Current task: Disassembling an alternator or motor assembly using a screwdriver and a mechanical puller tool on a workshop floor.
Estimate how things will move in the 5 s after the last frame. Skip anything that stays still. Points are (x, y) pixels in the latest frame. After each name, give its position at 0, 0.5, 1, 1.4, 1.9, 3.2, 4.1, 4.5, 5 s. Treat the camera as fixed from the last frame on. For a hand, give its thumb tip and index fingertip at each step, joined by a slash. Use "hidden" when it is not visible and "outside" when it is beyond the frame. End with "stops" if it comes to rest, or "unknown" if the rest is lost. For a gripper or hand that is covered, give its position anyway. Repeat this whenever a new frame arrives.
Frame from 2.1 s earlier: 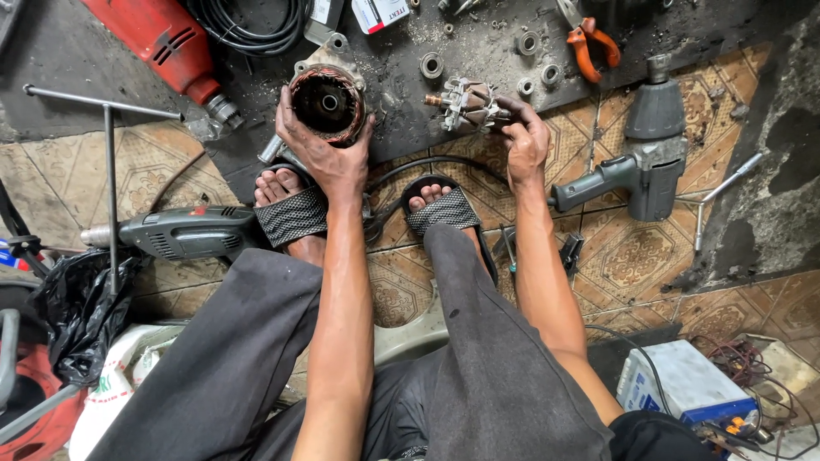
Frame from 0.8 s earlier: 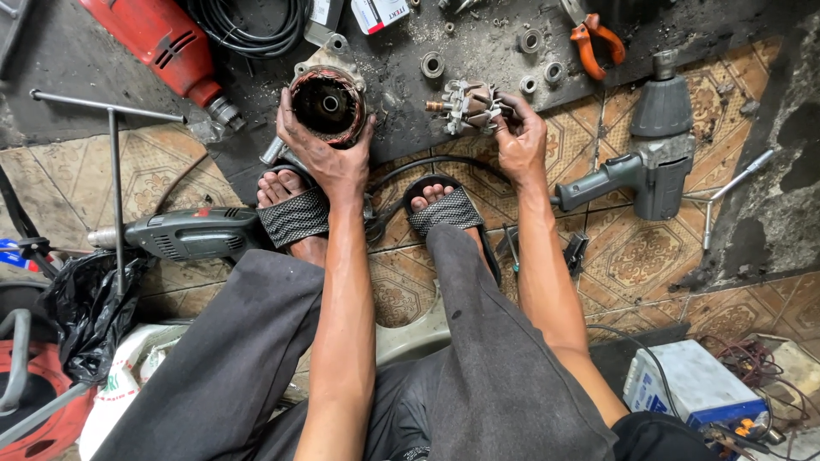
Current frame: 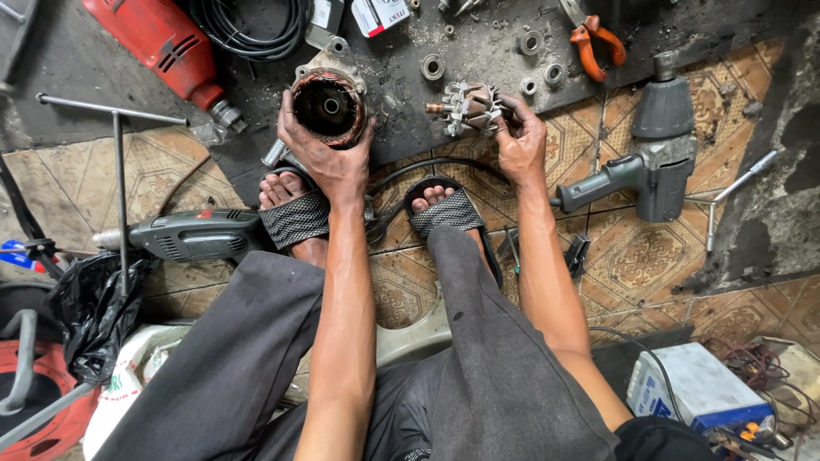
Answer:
alternator housing with copper stator windings: (328, 102) (168, 134) (107, 170) (149, 154) stops
claw-pole alternator rotor with shaft: (471, 109) (476, 105) (474, 110) (471, 109) (457, 114) (427, 121) (421, 129) (425, 137) (431, 144)
metal jaw bearing puller: (578, 255) (578, 255) (578, 255) (578, 255) (578, 255) (584, 255) (522, 157) (483, 119) (471, 134)
left hand: (374, 117)/(283, 104) (223, 126)/(131, 169) (152, 148)/(70, 196) (198, 138)/(108, 185) (438, 152)/(425, 75) (461, 146)/(437, 98) (457, 153)/(432, 116) (457, 155)/(438, 115) (461, 155)/(439, 112)
right hand: (502, 126)/(497, 97) (500, 114)/(502, 98) (502, 119)/(505, 98) (496, 118)/(497, 99) (476, 120)/(472, 103) (573, 265)/(585, 262) (540, 146)/(521, 152) (501, 128)/(515, 140) (480, 153)/(492, 153)

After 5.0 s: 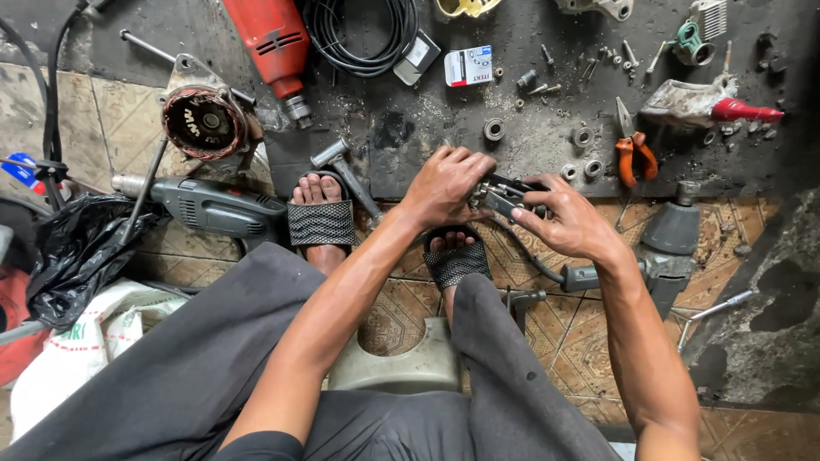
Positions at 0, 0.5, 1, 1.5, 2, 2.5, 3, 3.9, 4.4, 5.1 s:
claw-pole alternator rotor with shaft: (470, 195) (472, 196) (468, 198) (471, 197) (490, 185) (474, 178) stops
metal jaw bearing puller: (509, 197) (508, 197) (507, 200) (506, 200) (536, 221) (555, 252) (552, 241) (563, 245) (570, 238) (577, 194)
left hand: (494, 212)/(489, 170) (488, 216)/(493, 172) (494, 215)/(493, 173) (492, 218)/(495, 177) (496, 209)/(502, 176) (535, 251)/(550, 231) (522, 222)/(527, 216) (533, 226)/(541, 218) (540, 238)/(543, 224) (488, 205)/(494, 174)
right hand: (516, 218)/(524, 221) (510, 216)/(518, 220) (505, 215)/(529, 215) (506, 218)/(523, 211) (535, 234)/(545, 238) (549, 250)/(543, 236) (549, 246)/(550, 234) (556, 248)/(556, 238) (559, 240)/(559, 228) (587, 194)/(593, 190)

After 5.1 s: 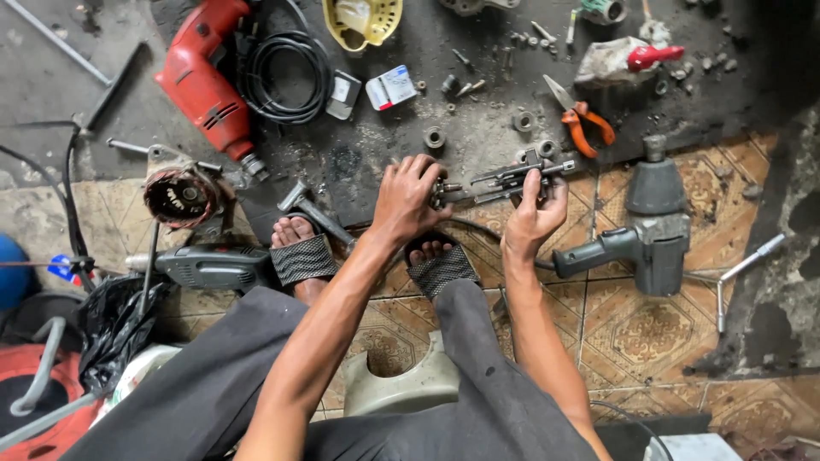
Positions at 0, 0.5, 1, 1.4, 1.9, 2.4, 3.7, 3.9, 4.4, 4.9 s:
claw-pole alternator rotor with shaft: (429, 191) (412, 191) (407, 189) hidden hidden hidden (413, 187) (411, 189) (409, 193) (403, 194)
metal jaw bearing puller: (519, 178) (468, 175) (460, 172) stops
left hand: (446, 209)/(439, 178) (439, 213)/(428, 164) (444, 199)/(420, 172) (461, 206)/(423, 174) (457, 205)/(423, 172) (447, 194)/(428, 171) (426, 168)/(428, 169) (424, 163)/(428, 166) (419, 164)/(428, 158) (418, 167)/(426, 158)
right hand: (540, 175)/(546, 169) (485, 168)/(497, 157) (474, 172)/(491, 161) (500, 167)/(502, 161) (502, 168)/(503, 160) (512, 167)/(506, 153) (503, 160)/(508, 135) (506, 162)/(510, 134) (513, 170)/(517, 146) (512, 162)/(519, 153)

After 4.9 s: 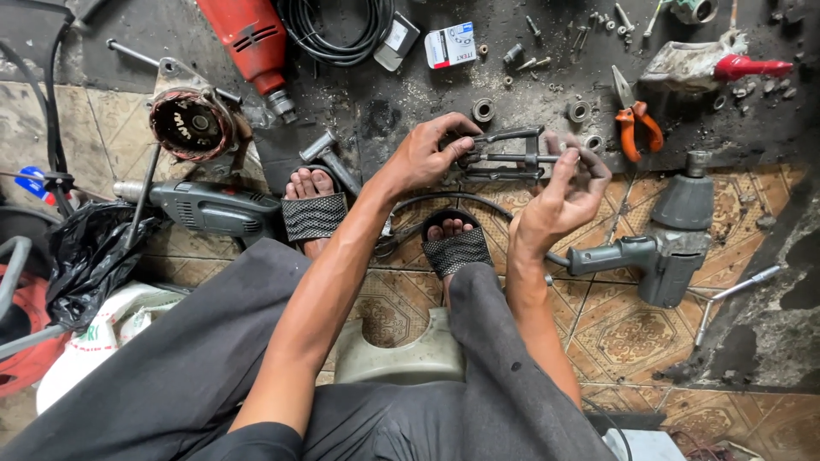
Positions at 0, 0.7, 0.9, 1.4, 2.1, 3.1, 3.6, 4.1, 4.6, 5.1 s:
right hand: (578, 153)/(586, 145) (582, 150)/(588, 139) (580, 149)/(588, 135) (581, 156)/(586, 137) (578, 145)/(593, 128) (574, 147)/(576, 131) (571, 153)/(582, 138) (574, 149)/(582, 140) (584, 152)/(596, 140) (571, 143)/(575, 131)

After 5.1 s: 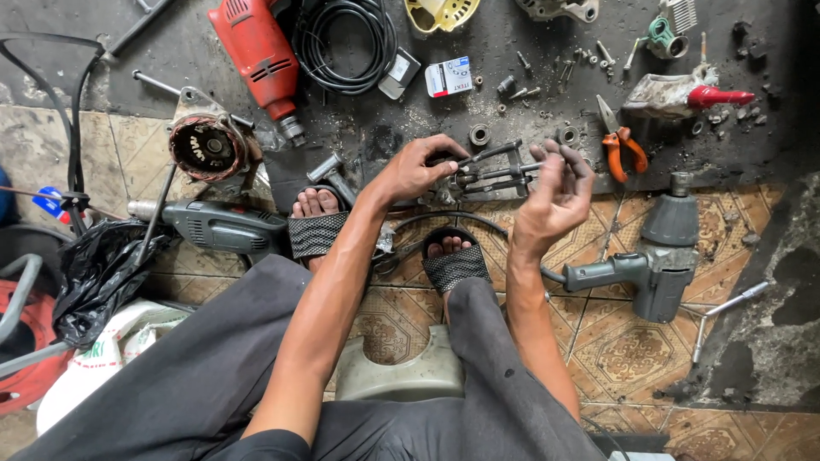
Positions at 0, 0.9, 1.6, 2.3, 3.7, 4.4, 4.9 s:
claw-pole alternator rotor with shaft: (436, 187) (437, 185) (449, 183) (452, 192) (451, 189) (433, 185) (432, 182)
metal jaw bearing puller: (501, 172) (501, 174) (502, 175) (501, 186) (503, 184) (513, 185) (509, 179)
left hand: (456, 167)/(467, 156) (456, 168)/(466, 159) (479, 216)/(473, 162) (465, 206)/(478, 167) (466, 201)/(481, 169) (485, 200)/(498, 176) (474, 189)/(489, 172)
right hand: (560, 161)/(563, 151) (561, 161)/(562, 148) (566, 172)/(568, 143) (553, 185)/(560, 172) (525, 183)/(523, 169) (513, 191)/(533, 173) (550, 178)/(550, 174)

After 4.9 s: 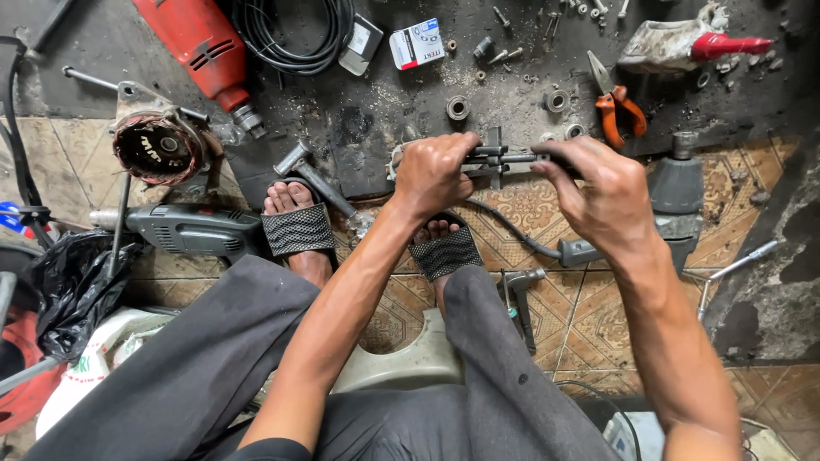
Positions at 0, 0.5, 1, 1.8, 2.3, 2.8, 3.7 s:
claw-pole alternator rotor with shaft: (410, 165) (410, 164) (434, 175) (431, 177) (427, 175) (430, 173) (412, 173)
metal jaw bearing puller: (492, 159) (496, 161) (486, 174) (488, 178) (487, 174) (484, 172) (497, 168)
left hand: (457, 169)/(471, 150) (476, 174)/(474, 154) (469, 178)/(475, 153) (455, 188)/(473, 155) (463, 185)/(471, 152) (463, 187)/(469, 137) (478, 166)/(474, 103)
right hand: (535, 157)/(535, 153) (539, 160)/(545, 161) (526, 180)/(529, 168) (535, 186)/(549, 186) (537, 181)/(539, 170) (492, 186)/(512, 139) (543, 155)/(505, 168)

